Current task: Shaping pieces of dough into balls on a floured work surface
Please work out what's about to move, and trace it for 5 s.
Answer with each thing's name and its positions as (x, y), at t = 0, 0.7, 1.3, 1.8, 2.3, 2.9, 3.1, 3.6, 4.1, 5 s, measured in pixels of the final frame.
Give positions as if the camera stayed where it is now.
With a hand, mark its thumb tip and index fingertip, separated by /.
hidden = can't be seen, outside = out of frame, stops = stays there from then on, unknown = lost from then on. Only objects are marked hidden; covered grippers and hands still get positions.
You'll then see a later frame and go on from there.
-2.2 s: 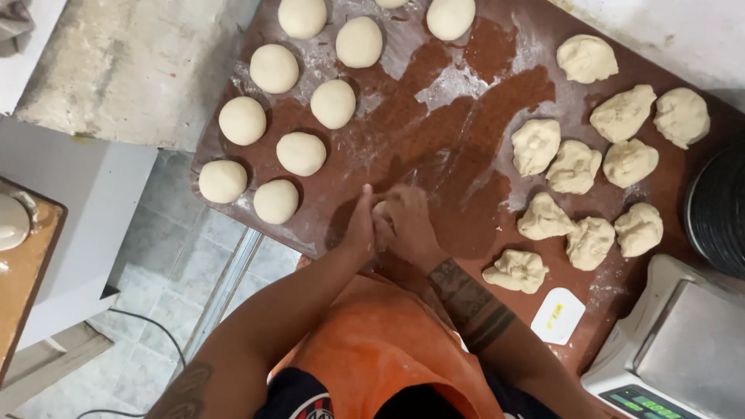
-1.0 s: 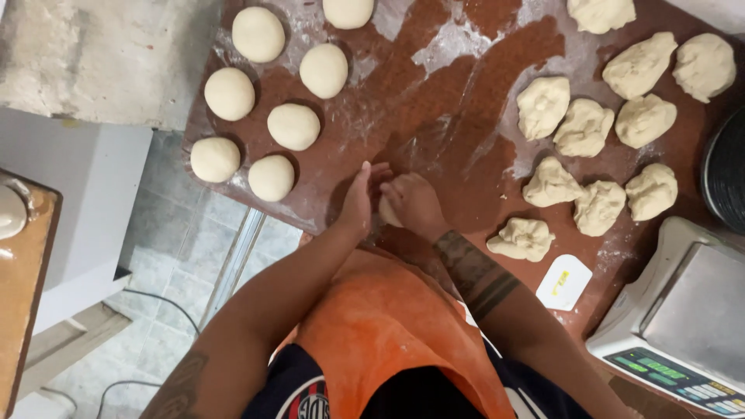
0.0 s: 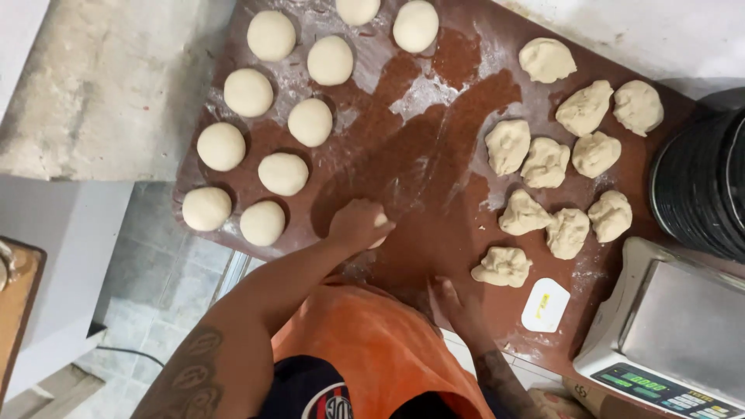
dough ball: (375, 228) (401, 87) (390, 89) stops
dough piece: (508, 145) (508, 145) (505, 139) (408, 249) (423, 247) (408, 259) (403, 259) (403, 266) (411, 254) (417, 256)
left hand: (393, 222)/(379, 215) (408, 101)/(414, 72) (355, 216)/(357, 198) (404, 224)/(400, 210) (433, 236)/(427, 229) (406, 227)/(397, 232) (407, 241)/(399, 239) (403, 246)/(406, 236) (411, 227)/(408, 230) (428, 231)/(421, 239)
right hand: (444, 277)/(435, 279) (437, 320)/(434, 325) (489, 157)/(507, 132) (423, 242)/(418, 223) (457, 226)/(451, 226) (408, 253)/(422, 264) (433, 238)/(414, 233) (405, 255)/(413, 248) (393, 269)/(406, 258) (455, 233)/(426, 248)

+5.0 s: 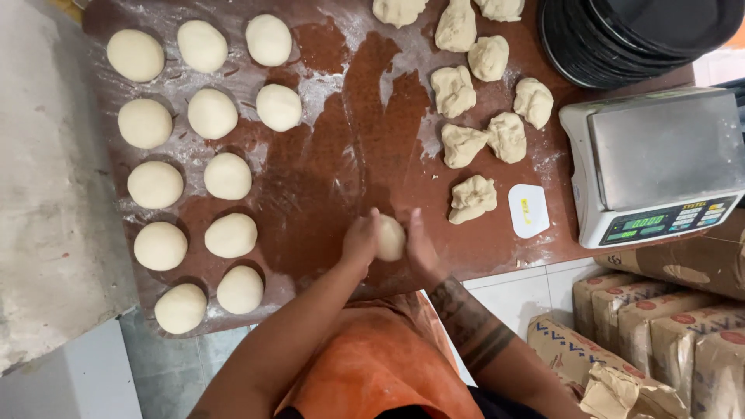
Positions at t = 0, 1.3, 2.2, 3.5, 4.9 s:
dough piece: (389, 237) (377, 243) (363, 241) (373, 255) (356, 245)
left hand: (379, 211)/(380, 221) (338, 217)/(373, 208) (336, 216)/(364, 207) (347, 219)/(367, 206) (335, 209)/(356, 207)
right hand: (400, 199)/(391, 226) (373, 233)/(379, 230) (358, 236)/(367, 230) (362, 235)/(376, 241) (373, 219)/(370, 213)

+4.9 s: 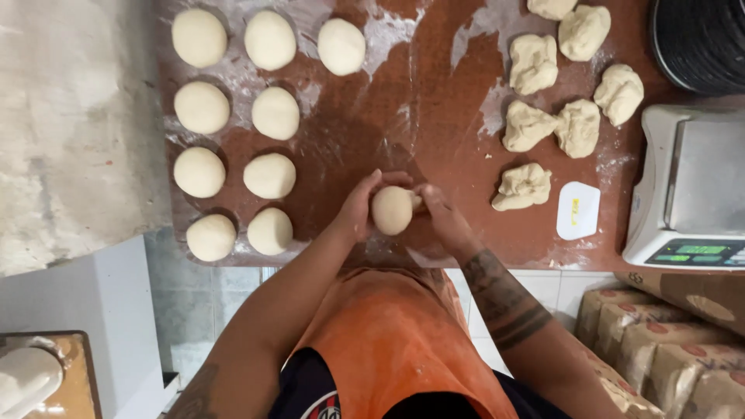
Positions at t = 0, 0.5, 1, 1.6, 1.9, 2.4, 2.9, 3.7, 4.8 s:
dough piece: (392, 209) (350, 123) (345, 121) stops
dough piece: (529, 126) (529, 126) (529, 126) (430, 165) (420, 209) (432, 210) (431, 208) (428, 228) (450, 211)
left hand: (382, 168)/(403, 170) (354, 94)/(344, 94) (373, 109)/(369, 86) (384, 190)/(386, 182) (425, 186)/(418, 191) (431, 179)/(425, 179) (429, 176)/(422, 177) (428, 185)/(419, 178) (447, 183)/(442, 202)
right hand: (418, 187)/(414, 180) (444, 232)/(445, 227) (490, 184)/(504, 174) (429, 182)/(432, 163) (439, 199)/(438, 194) (470, 172)/(456, 174) (439, 206)/(445, 195) (433, 224)/(432, 218) (450, 200)/(452, 191)

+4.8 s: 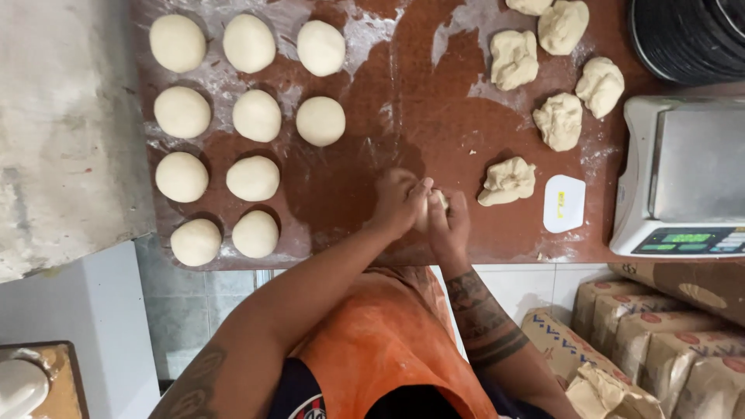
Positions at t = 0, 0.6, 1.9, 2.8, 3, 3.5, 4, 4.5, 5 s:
dough piece: (432, 209) (425, 213) (425, 202) (394, 211) (398, 211) (399, 210) (392, 222) (380, 220) (382, 210)
left hand: (426, 181)/(423, 200) (425, 184)/(420, 197) (414, 185)/(414, 182) (376, 174)/(395, 180) (372, 169)/(402, 166) (373, 174)/(408, 174) (390, 187)/(404, 181) (367, 177)/(388, 179) (367, 180)/(386, 182)
right hand: (431, 198)/(434, 189) (433, 196)/(427, 192) (420, 202)/(425, 195) (394, 207)/(394, 194) (380, 216)/(397, 194) (402, 199)/(412, 199) (404, 212)/(410, 208) (377, 215)/(389, 208) (378, 205)/(397, 204)

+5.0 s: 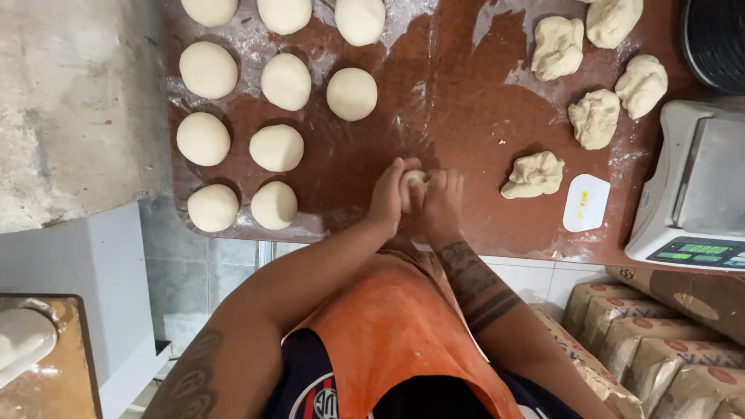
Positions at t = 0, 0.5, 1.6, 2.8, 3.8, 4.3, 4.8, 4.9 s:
dough piece: (412, 189) (406, 199) (354, 144) (350, 155) stops
dough piece: (533, 175) (533, 175) (533, 175) (490, 151) (488, 136) (480, 179) (508, 154) (497, 154)
left hand: (399, 156)/(417, 160) (386, 159)/(407, 159) (382, 155)/(373, 136) (496, 148)/(476, 140) (502, 104)/(484, 114) (502, 133)/(485, 148) (511, 128)/(500, 134) (495, 137)/(489, 135)
right hand: (407, 183)/(424, 184) (399, 176)/(418, 186) (501, 203)/(515, 196) (506, 115)/(496, 118) (547, 150)/(533, 121) (491, 159)/(493, 167) (515, 149)/(517, 134) (502, 163)/(507, 159)

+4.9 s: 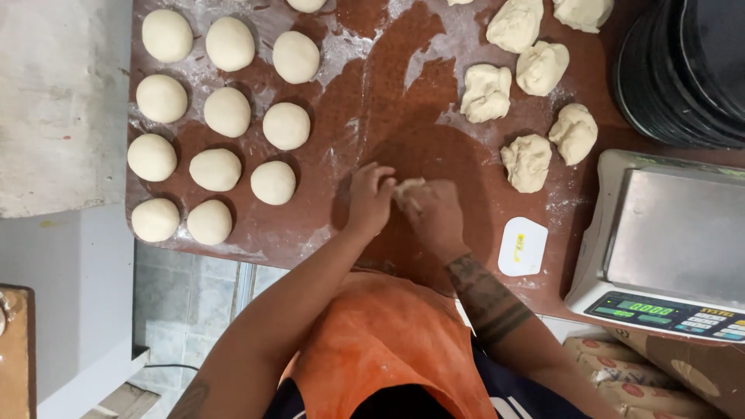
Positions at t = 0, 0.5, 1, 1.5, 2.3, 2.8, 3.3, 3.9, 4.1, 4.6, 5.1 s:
dough piece: (410, 193) (407, 190) (398, 189) (405, 215) (401, 199) (402, 215) (408, 222) (398, 222) (400, 208) (390, 207) (393, 216)
left hand: (391, 177)/(392, 174) (386, 162)/(402, 183) (383, 162)/(393, 177) (397, 186)/(400, 191) (388, 168)/(395, 181) (373, 182)/(381, 192) (369, 175)/(395, 165) (373, 179)/(392, 180) (369, 178)/(397, 173) (366, 177)/(392, 171) (372, 185)/(395, 173)
right hand: (404, 202)/(412, 199) (412, 180)/(412, 165) (442, 173)/(426, 161) (407, 193)/(408, 197) (423, 174)/(412, 169) (407, 194)/(406, 196) (402, 210)/(412, 213) (400, 205)/(405, 205) (390, 202)/(401, 194) (380, 205)/(390, 195) (392, 199)/(402, 202)

